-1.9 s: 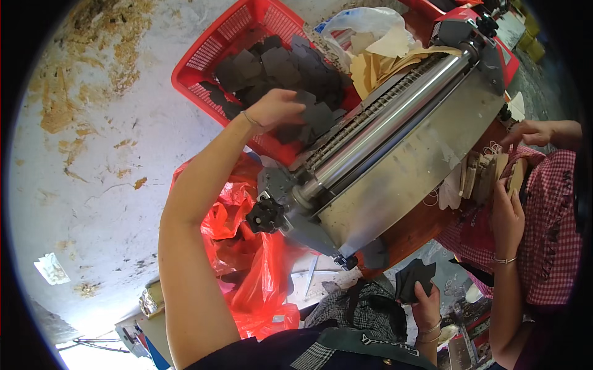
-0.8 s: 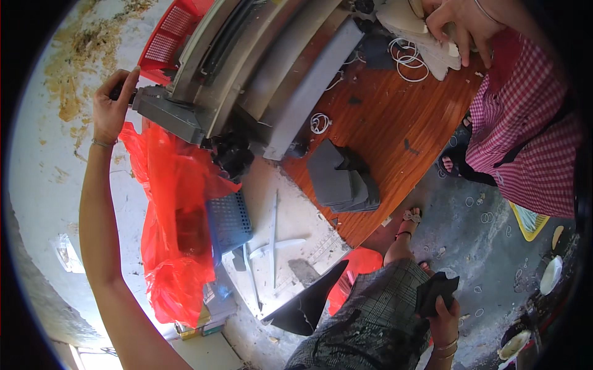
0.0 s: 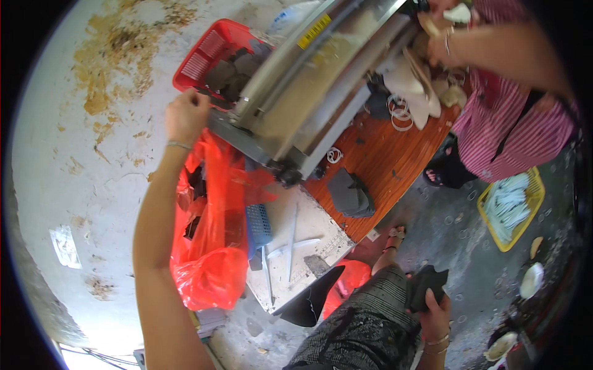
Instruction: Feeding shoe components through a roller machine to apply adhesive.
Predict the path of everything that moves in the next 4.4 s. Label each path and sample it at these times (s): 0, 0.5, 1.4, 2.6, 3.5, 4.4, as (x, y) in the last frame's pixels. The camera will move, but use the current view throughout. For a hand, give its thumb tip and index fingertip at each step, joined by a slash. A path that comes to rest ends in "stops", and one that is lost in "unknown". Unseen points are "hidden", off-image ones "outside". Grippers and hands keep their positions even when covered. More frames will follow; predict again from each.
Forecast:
stack of dark grey shoe pieces: (426, 288) (375, 211) (314, 141) (270, 128) (264, 133) (265, 123)
black star adjustment knob: (197, 100) (193, 111) stops
left hand: (202, 94)/(198, 99) (297, 206)/(299, 207) (319, 170)/(320, 170) (258, 121)/(274, 120) (272, 127)/(270, 123) (271, 121)/(270, 118)
right hand: (430, 290)/(427, 283) (373, 215)/(370, 203) (307, 145)/(313, 148) (272, 132)/(284, 134) (286, 91)/(287, 92) (284, 102)/(293, 100)

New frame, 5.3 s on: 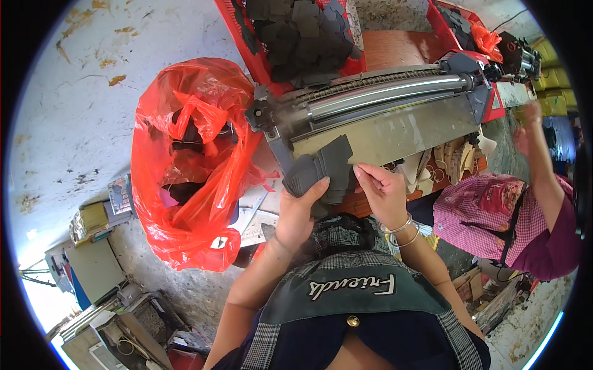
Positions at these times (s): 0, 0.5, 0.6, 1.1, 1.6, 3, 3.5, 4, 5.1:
left hand: (325, 182)/(319, 165) (321, 177)/(321, 167) (320, 178)/(319, 168) (318, 177)/(318, 165) (322, 171)/(318, 160) (326, 179)/(327, 164) (331, 182)/(325, 162) (334, 176)/(329, 165) (335, 177)/(333, 162)
right hand: (357, 173)/(354, 168) (351, 170)/(348, 173) (357, 168)/(353, 171) (366, 152)/(365, 159) (355, 146)/(355, 153) (358, 136)/(363, 148) (355, 134)/(355, 146) (353, 144)/(356, 150) (361, 138)/(363, 146)

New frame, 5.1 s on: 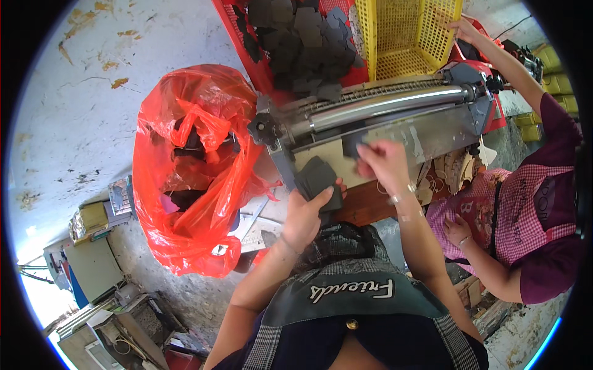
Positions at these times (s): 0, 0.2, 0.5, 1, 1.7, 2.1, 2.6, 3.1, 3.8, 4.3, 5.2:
stack of dark grey shoe pieces: (317, 181) (316, 177) (319, 180) (318, 176) (319, 184) (315, 186) (312, 179) (307, 179) (306, 173) (312, 180) (332, 178)
dark grey shoe piece: hidden (325, 170) (348, 143) hidden hidden hidden hidden hidden hidden hidden hidden
left hand: (334, 188)/(332, 173) (328, 181)/(324, 168) (335, 187)/(332, 173) (334, 182)/(333, 172) (331, 183)/(331, 172) (329, 184)/(329, 175) (327, 178)/(326, 171) (327, 182)/(319, 172) (322, 179)/(322, 176) (321, 179)/(330, 178) (322, 185)/(329, 186)
right hand: (360, 149)/(362, 157) (343, 172)/(344, 179) (358, 145)/(360, 152) (354, 145)/(356, 149) (355, 160)/(361, 171) (359, 158)/(361, 167) (343, 191)/(344, 183) (364, 188)/(362, 187) (366, 158)/(364, 161) (345, 181)/(344, 175) (352, 179)/(351, 176)

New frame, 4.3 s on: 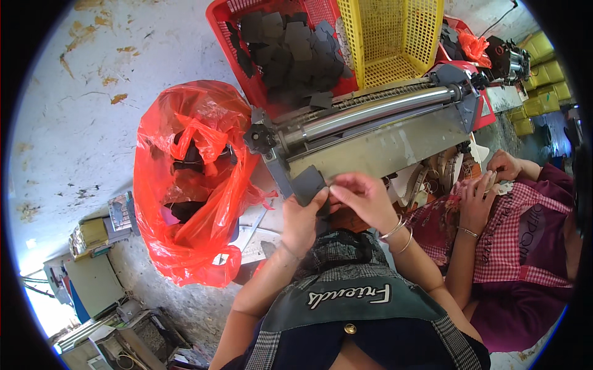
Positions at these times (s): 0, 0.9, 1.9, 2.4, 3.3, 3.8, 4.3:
stack of dark grey shoe pieces: (309, 187) (327, 183) (323, 181) (313, 188) (323, 216) (329, 194) hidden
left hand: (317, 186)/(326, 184) (318, 191)/(325, 192) (317, 197)/(320, 188) (312, 191)/(315, 188) (322, 220)/(320, 216) (321, 206)/(320, 204) (304, 226)/(297, 219)
right hand: (340, 186)/(339, 181) (347, 184)/(346, 181) (345, 172)/(346, 177) (350, 160)/(353, 172) (340, 190)/(339, 171) (342, 192)/(345, 203) (333, 225)/(341, 217)

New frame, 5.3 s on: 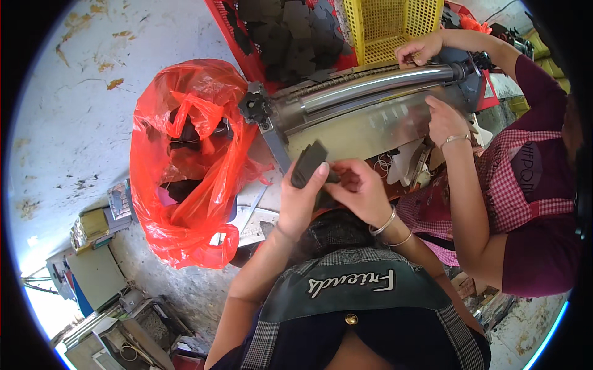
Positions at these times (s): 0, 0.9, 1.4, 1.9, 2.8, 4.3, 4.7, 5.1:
right hand: (330, 189)/(332, 167) (352, 148)/(352, 155) (351, 157)/(354, 168) (344, 154)/(344, 164) (342, 153)/(343, 163) (347, 131)/(349, 132) (346, 163)/(347, 159) (338, 160)/(342, 165)

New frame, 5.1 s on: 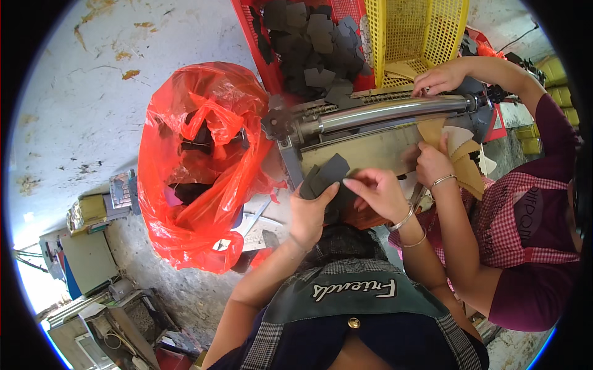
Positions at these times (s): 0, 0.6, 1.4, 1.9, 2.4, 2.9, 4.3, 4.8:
thick stack of dark grey shoe pieces: (325, 181) (327, 204) (317, 207) (305, 206) (306, 206) (310, 213) (321, 180) (331, 202)
left hand: (335, 188)/(330, 175) (339, 207)/(340, 202) (328, 208)/(330, 200) (316, 208)/(317, 201) (317, 208)/(320, 201) (317, 222)/(323, 204) (328, 184)/(325, 173) (330, 212)/(325, 196)
right hand: (350, 182)/(352, 186) (257, 136)/(279, 88) (315, 52)/(318, 34) (329, 103)/(328, 92) (335, 95)/(356, 79) (329, 55)/(346, 39) (341, 189)/(345, 191) (368, 196)/(370, 184)

